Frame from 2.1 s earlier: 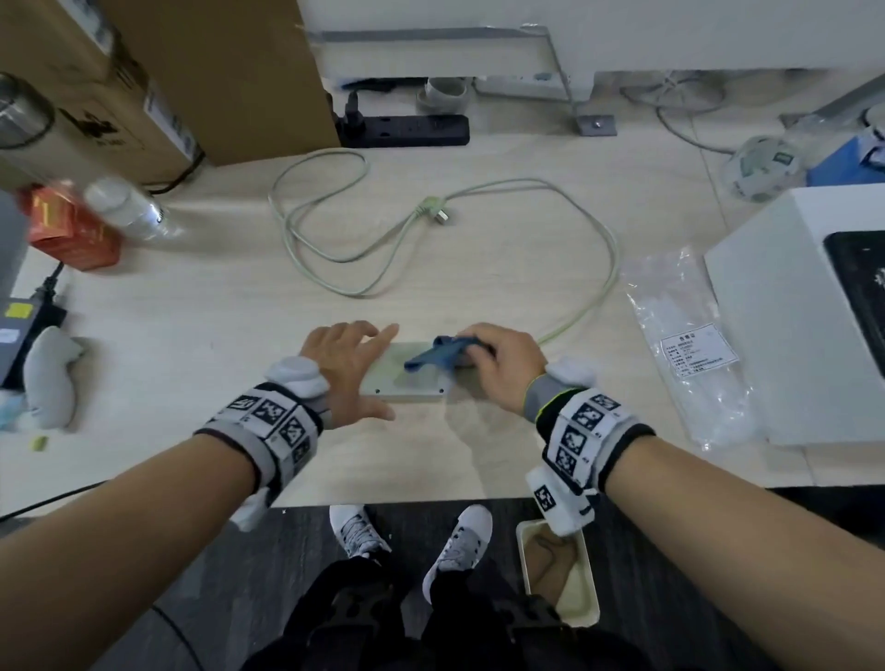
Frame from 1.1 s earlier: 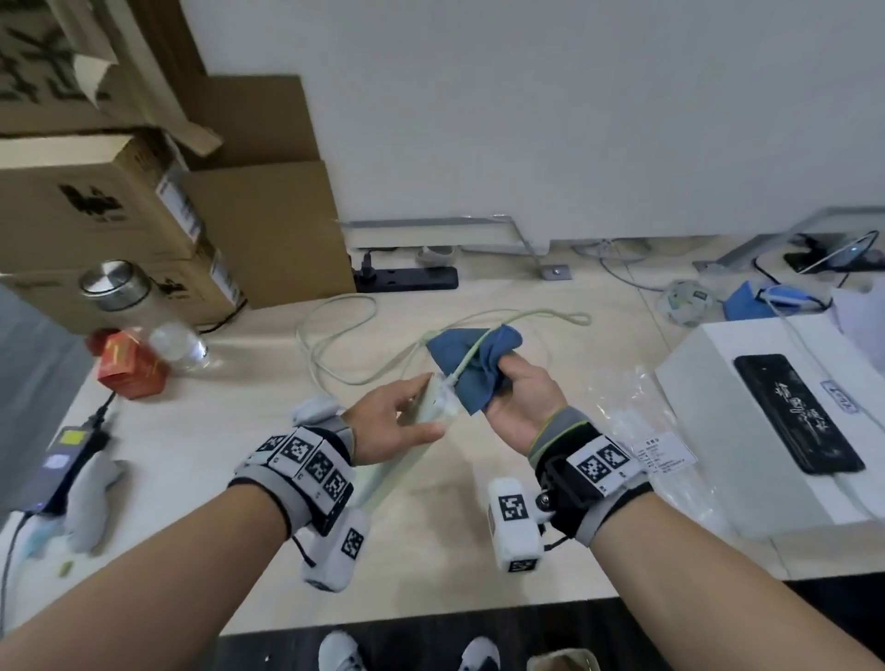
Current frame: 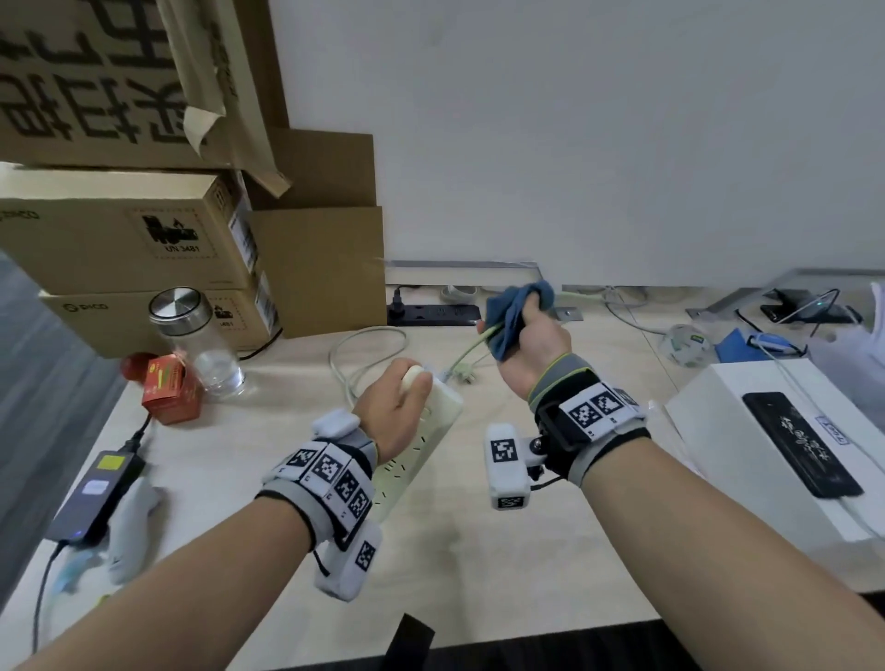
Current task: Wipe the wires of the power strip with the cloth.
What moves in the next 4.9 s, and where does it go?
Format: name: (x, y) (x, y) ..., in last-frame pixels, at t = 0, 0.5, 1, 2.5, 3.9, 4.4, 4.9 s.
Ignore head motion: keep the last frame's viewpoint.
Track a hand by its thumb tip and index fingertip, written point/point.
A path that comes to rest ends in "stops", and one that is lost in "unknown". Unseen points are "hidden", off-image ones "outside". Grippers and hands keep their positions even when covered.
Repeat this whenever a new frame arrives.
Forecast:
white power strip: (408, 445) (409, 438) (418, 431) (416, 424) (401, 454) (421, 458) (406, 453)
blue cloth: (512, 313) (504, 334) (518, 322) (462, 361) (517, 326) (476, 347) (522, 324)
left hand: (425, 375)/(428, 379) (437, 372)/(420, 391) (441, 368)/(421, 384) (428, 360)/(413, 371) (447, 384)/(439, 399) (465, 387)/(453, 395) (470, 382)/(446, 397)
right hand: (525, 296)/(503, 305) (511, 329)/(504, 326) (530, 311)/(499, 318) (495, 287)/(477, 328) (519, 321)/(509, 323) (484, 335)/(470, 353) (527, 317)/(501, 335)

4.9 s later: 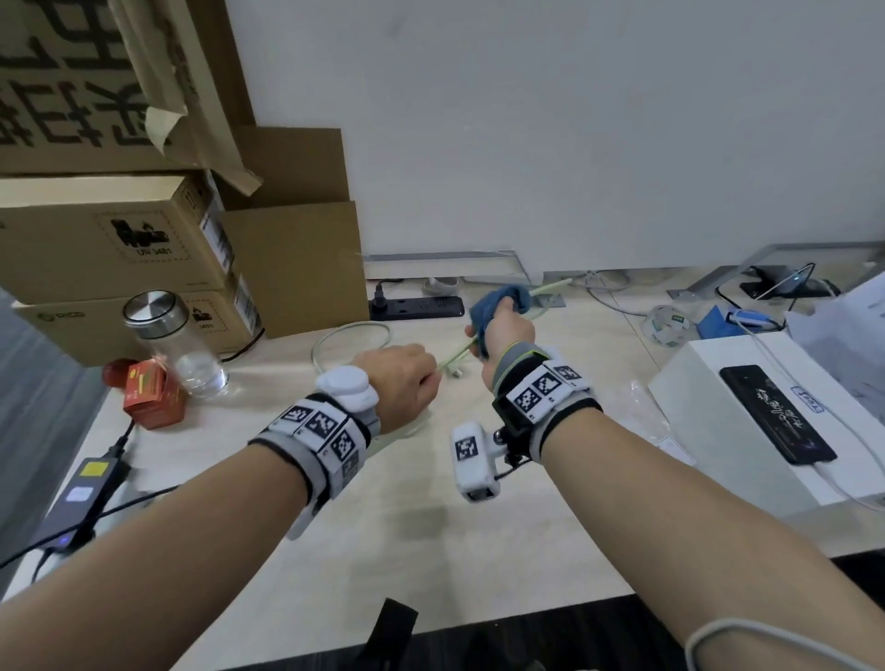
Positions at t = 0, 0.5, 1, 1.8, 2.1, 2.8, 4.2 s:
white power strip: (382, 441) (383, 446) (424, 439) (386, 499) hidden hidden (292, 463)
blue cloth: (494, 310) (530, 296) (523, 315) (566, 316) (491, 344) (487, 344) (538, 207)
pale green power cord with plug: (454, 367) (454, 367) (454, 367) (457, 375) (453, 376) (451, 373) (441, 262)
left hand: (442, 368)/(419, 384) (442, 382)/(414, 398) (466, 371)/(442, 389) (427, 441)/(408, 452) (395, 473)/(374, 482) (448, 376)/(435, 410) (358, 255)/(341, 292)
right hand: (497, 302)/(474, 322) (548, 286)/(538, 288) (534, 302)/(508, 316) (577, 310)/(561, 312) (499, 326)/(485, 343) (491, 330)/(479, 336) (504, 214)/(509, 216)

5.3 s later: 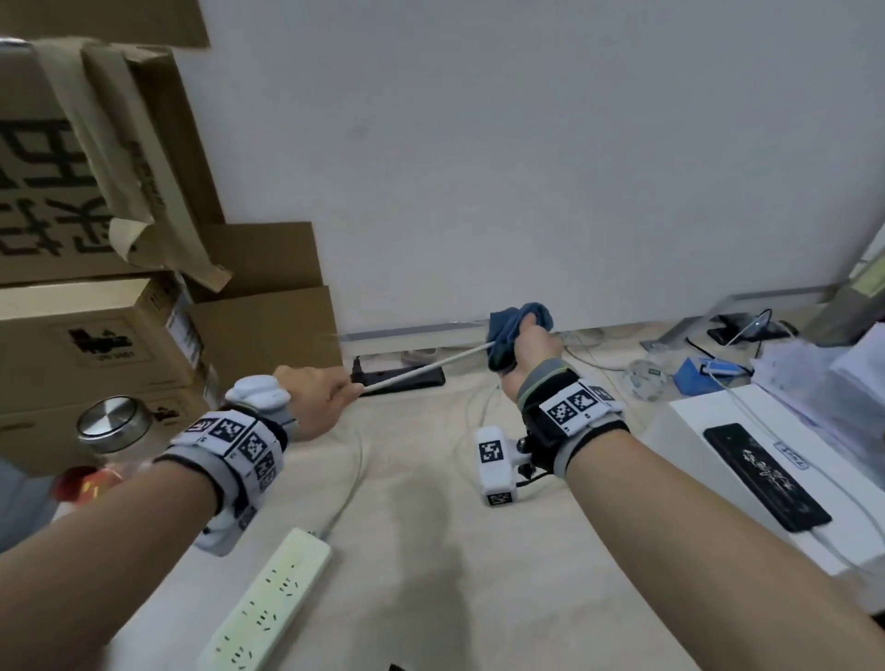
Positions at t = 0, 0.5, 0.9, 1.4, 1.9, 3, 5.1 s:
blue cloth: (512, 332) (485, 347) (492, 345) (502, 343) (537, 336) (499, 364) (524, 350)
pale green power cord with plug: (425, 369) (461, 371) (445, 376) (488, 382) (475, 385) (406, 429) (470, 405)
left hand: (364, 382)/(344, 396) (451, 370)/(414, 405) (352, 395)/(310, 423) (482, 386)/(483, 419) (437, 401)/(424, 439) (329, 451)/(321, 476) (427, 418)/(393, 445)
right hand: (522, 316)/(509, 327) (487, 336)/(480, 338) unknown

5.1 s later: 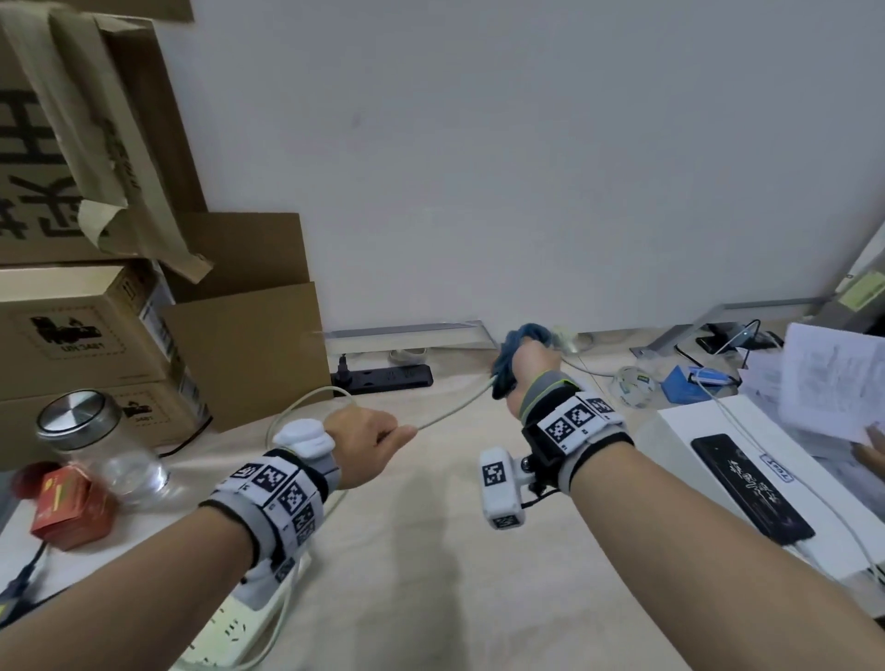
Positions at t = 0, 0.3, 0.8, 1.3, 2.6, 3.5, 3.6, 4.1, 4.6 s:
blue cloth: (514, 354) (442, 375) (430, 387) (505, 372) (509, 354) (479, 322) (445, 362) (469, 379) (504, 331)
pale green power cord with plug: (456, 410) (487, 343) (456, 348) (453, 354) (472, 380) (464, 367) (464, 365) (461, 354) (459, 342)
left hand: (412, 423)/(375, 450) (440, 387)/(441, 410) (411, 363)/(426, 381) (416, 368)/(443, 384) (451, 382)/(466, 413) (452, 365)/(463, 395) (442, 364)/(443, 400) (461, 363)/(445, 397) (457, 357)/(448, 386)
right hand: (504, 402)/(503, 380) (447, 364)/(433, 381) (429, 382)/(419, 403) (516, 361)/(507, 352) (524, 326)/(493, 335) (487, 318)/(478, 297) (460, 360)/(441, 334) (467, 333)/(462, 364) (542, 293)/(493, 292)

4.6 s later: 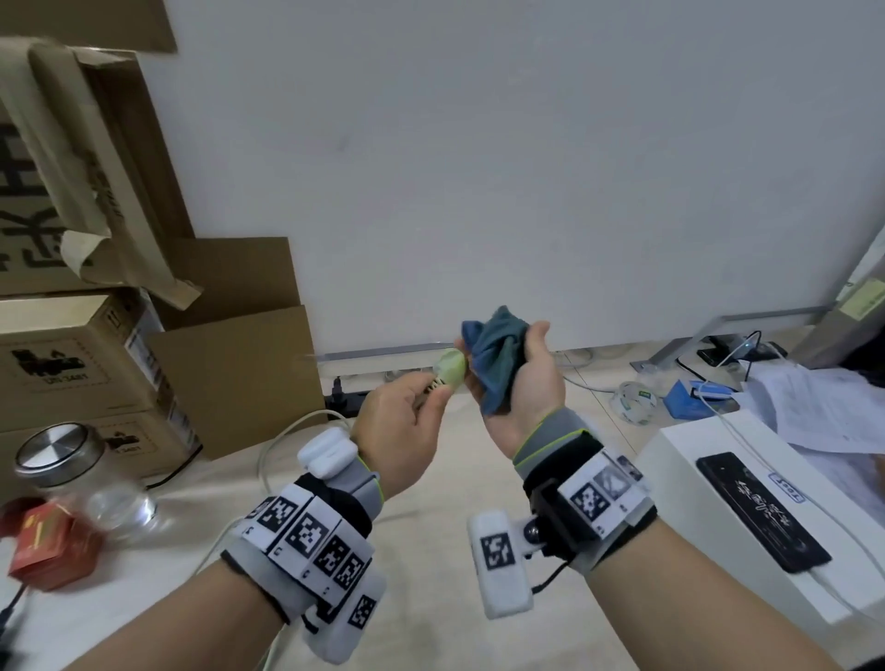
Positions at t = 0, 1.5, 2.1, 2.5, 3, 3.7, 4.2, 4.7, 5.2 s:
blue cloth: (495, 354) (472, 339) (457, 345) (483, 349) (449, 345) (485, 358) (458, 362) (470, 344) (466, 359)
pale green power cord with plug: (448, 368) (465, 375) (450, 370) (454, 362) (455, 361) (455, 358) (453, 361) (450, 363) (447, 365)
left hand: (445, 384)/(438, 414) (459, 378)/(467, 411) (455, 387)/(445, 411) (451, 384)/(435, 409) (440, 385)/(434, 405) (449, 373)/(437, 400) (451, 365)/(444, 412) (450, 374)/(452, 395) (442, 379)/(438, 402)
right hand: (533, 315)/(483, 314) (499, 306)/(456, 332) (469, 320)/(449, 343) (494, 319)/(471, 330) (462, 338)/(431, 330) (492, 326)/(467, 334) (465, 329)/(443, 360) (448, 334)/(446, 341) (497, 308)/(450, 317)

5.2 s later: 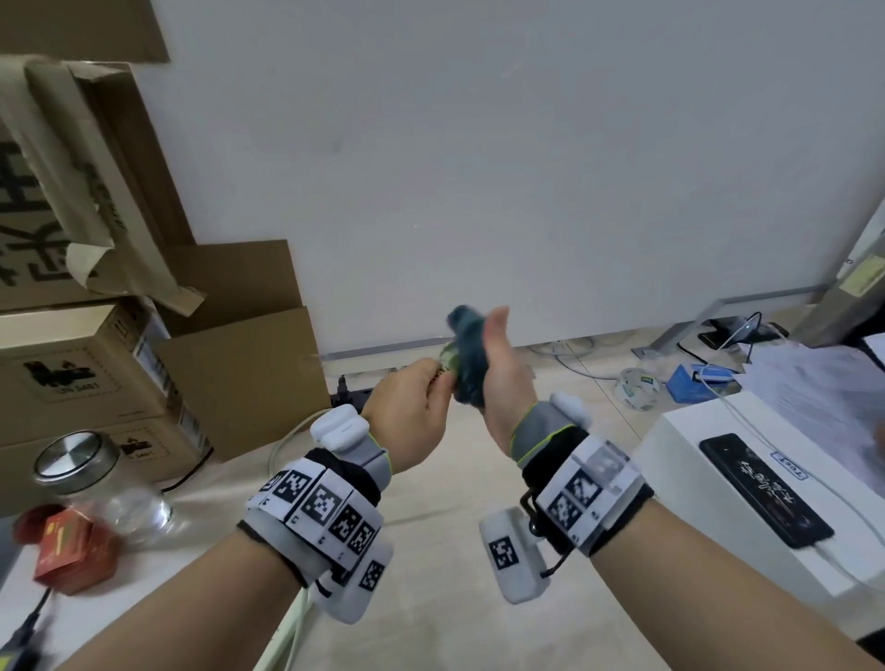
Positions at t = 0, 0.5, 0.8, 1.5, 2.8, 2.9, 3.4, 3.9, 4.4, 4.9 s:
blue cloth: (467, 353) (449, 346) (490, 351) (451, 350) (481, 360) (492, 344) (471, 360) (482, 347) (482, 356) (517, 459)
pale green power cord with plug: (449, 360) (458, 370) (448, 364) (452, 369) (463, 370) (459, 366) (465, 369) (471, 371) (477, 374) (516, 523)
left hand: (445, 373)/(442, 396) (462, 382)/(448, 401) (439, 375)/(448, 397) (456, 382)/(443, 404) (448, 364)/(448, 406) (434, 363)/(451, 398) (450, 387)/(463, 406) (475, 370)/(469, 405) (483, 394)/(485, 418) (498, 527)/(496, 530)
right hand: (496, 302)/(450, 312) (468, 313)/(439, 354) (516, 309)/(472, 325) (462, 320)/(427, 349) (483, 332)/(482, 342) (508, 304)/(492, 325) (448, 340)/(443, 360) (476, 313)/(469, 349) (490, 316)/(464, 348) (524, 400)/(504, 436)

